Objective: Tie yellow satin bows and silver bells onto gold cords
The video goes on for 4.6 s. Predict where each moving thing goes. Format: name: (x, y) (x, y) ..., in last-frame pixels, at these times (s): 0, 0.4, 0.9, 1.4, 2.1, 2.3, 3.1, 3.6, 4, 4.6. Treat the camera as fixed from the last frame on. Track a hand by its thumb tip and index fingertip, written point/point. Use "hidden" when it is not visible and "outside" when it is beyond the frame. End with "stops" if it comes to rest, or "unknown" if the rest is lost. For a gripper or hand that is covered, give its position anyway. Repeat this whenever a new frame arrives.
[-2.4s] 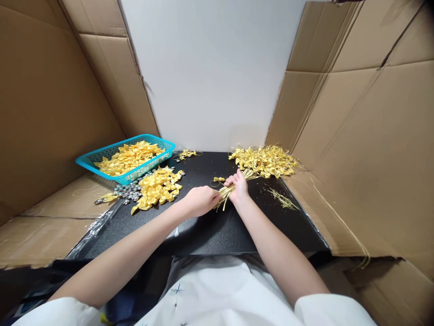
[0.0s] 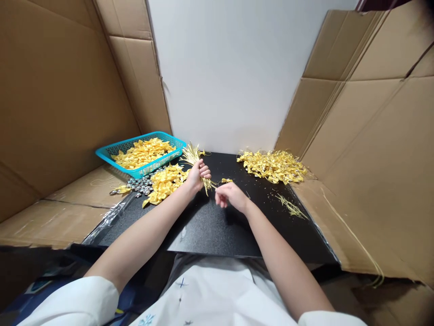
bundle of gold twist ties: (199, 169) (214, 178) (213, 177) (224, 189) (223, 195) (222, 193) (217, 161) (216, 163) (213, 163) (213, 163)
left hand: (206, 157)/(200, 168) (220, 166)/(215, 177) (225, 167)/(217, 182) (239, 196)/(221, 201) (236, 210)/(220, 204) (236, 200)/(220, 199) (215, 168)/(213, 163) (212, 171)/(215, 159) (208, 165)/(213, 153) (121, 162)/(117, 163)
right hand: (216, 187)/(219, 202) (231, 173)/(227, 181) (215, 191)/(222, 201) (225, 172)/(230, 170) (220, 181)/(224, 173) (223, 176)/(226, 174) (251, 174)/(250, 169) (249, 174)/(249, 170) stops

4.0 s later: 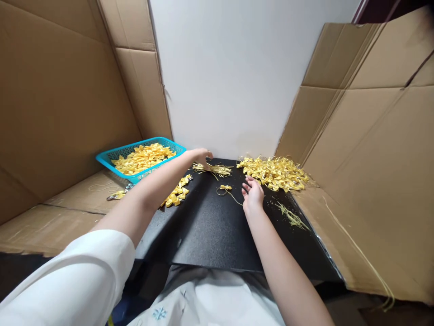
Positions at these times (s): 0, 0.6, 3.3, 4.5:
left hand: (207, 170)/(212, 158) (119, 168)/(116, 169) (158, 160)/(155, 160) (190, 178)/(188, 177)
right hand: (248, 182)/(248, 178) (248, 184)/(248, 181) (238, 231)/(235, 235) (316, 194)/(312, 194)

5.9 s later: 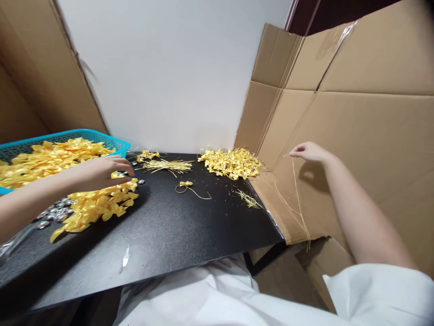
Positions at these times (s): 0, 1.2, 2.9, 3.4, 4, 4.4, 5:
gold cord: (297, 192) (214, 186) (165, 182) (167, 185) (168, 187) (168, 186) (175, 186)
gold cord: (287, 205) hidden hidden (263, 173) (271, 167) (286, 159) (289, 209)
left hand: (132, 180)/(133, 180) (197, 125)/(196, 132) (169, 100)/(171, 104) (167, 105)/(169, 109) (168, 108)/(170, 112) (168, 112)/(170, 115) (176, 119)/(178, 121)
right hand: (288, 156)/(290, 159) (231, 216)/(232, 226) unknown

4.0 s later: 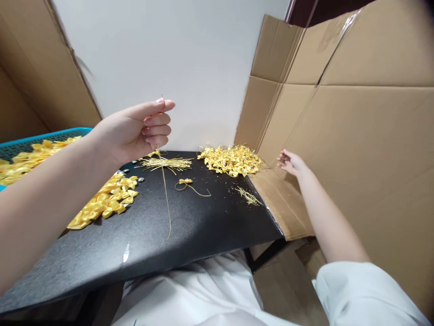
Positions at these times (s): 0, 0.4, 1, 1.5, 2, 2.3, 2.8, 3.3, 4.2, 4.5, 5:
gold cord: (165, 184) (166, 183) (173, 183) (176, 183) (175, 184) (174, 182) (173, 183) (170, 185) (169, 191) (164, 194) (160, 204)
gold cord: (271, 164) (286, 155) (289, 206) (292, 210) (293, 207) (293, 209) (297, 210) (285, 212) stops
left hand: (164, 104)/(165, 108) (164, 108)/(165, 110) (172, 115)/(173, 117) (175, 117)/(174, 118) (174, 118)/(172, 119) (176, 117)/(175, 119) (176, 116)/(175, 117) (180, 111)/(181, 117) (135, 106)/(133, 109) (133, 129)/(130, 131) (141, 147)/(142, 148)
right hand: (281, 149)/(283, 155) (305, 142)/(305, 149) (325, 220)/(317, 226) (314, 245)/(315, 250) (302, 250)/(304, 252) (298, 244)/(303, 253) (302, 255)/(308, 267) (314, 262)/(319, 268) (188, 223)/(185, 240) (190, 227)/(180, 241) (192, 229)/(188, 244)

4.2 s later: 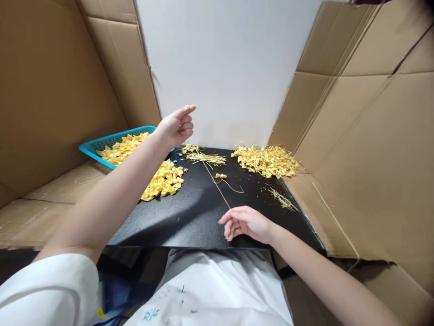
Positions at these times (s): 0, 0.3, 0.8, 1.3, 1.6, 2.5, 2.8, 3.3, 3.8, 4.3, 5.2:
gold cord: (214, 180) (208, 182) (204, 191) (227, 207) (227, 212) (223, 209) (234, 207) (241, 219) (236, 218) (230, 218) (201, 188)
left hand: (193, 107)/(192, 109) (187, 126)/(186, 128) (192, 141)/(192, 142) (230, 203)/(229, 213) (230, 210)/(226, 222) (226, 203)/(225, 213) (203, 168)/(207, 171) (208, 172)/(214, 175) (209, 174)/(216, 172) (199, 164)/(201, 166) (149, 146)/(149, 150)
right hand: (228, 211)/(223, 225) (227, 215)/(219, 225) (229, 217)/(225, 230) (231, 204)/(235, 214) (230, 211)/(235, 221) (238, 205)/(239, 208) (278, 224)/(280, 231) (244, 204)/(239, 194) (205, 179)/(202, 182) (201, 205)/(203, 209) (242, 207)/(238, 210)

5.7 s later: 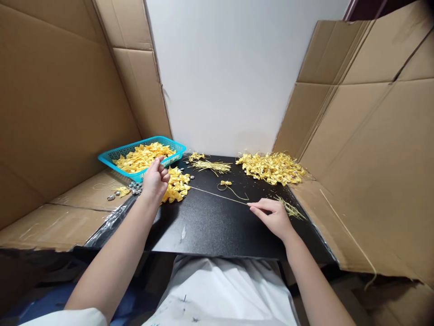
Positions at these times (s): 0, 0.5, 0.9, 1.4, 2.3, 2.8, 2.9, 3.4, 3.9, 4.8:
gold cord: (210, 193) (218, 198) (214, 196) (215, 197) (214, 213) (216, 214) (217, 214) (217, 215) (218, 214) (228, 223)
left hand: (162, 157)/(162, 160) (176, 161)/(177, 162) (168, 161)/(172, 161) (165, 161)/(168, 160) (210, 174)/(209, 178) (228, 192)/(223, 204) (229, 193)/(224, 206) (231, 198)/(218, 209) (231, 199)/(222, 206) (188, 193)/(186, 192)
right hand: (251, 207)/(247, 206) (261, 206)/(261, 211) (258, 211)/(258, 215) (258, 212)/(258, 216) (244, 201)/(240, 194) (229, 196)/(226, 190) (228, 198)/(226, 191) (228, 198)/(228, 199) (228, 198)/(227, 197) (247, 198)/(243, 200)

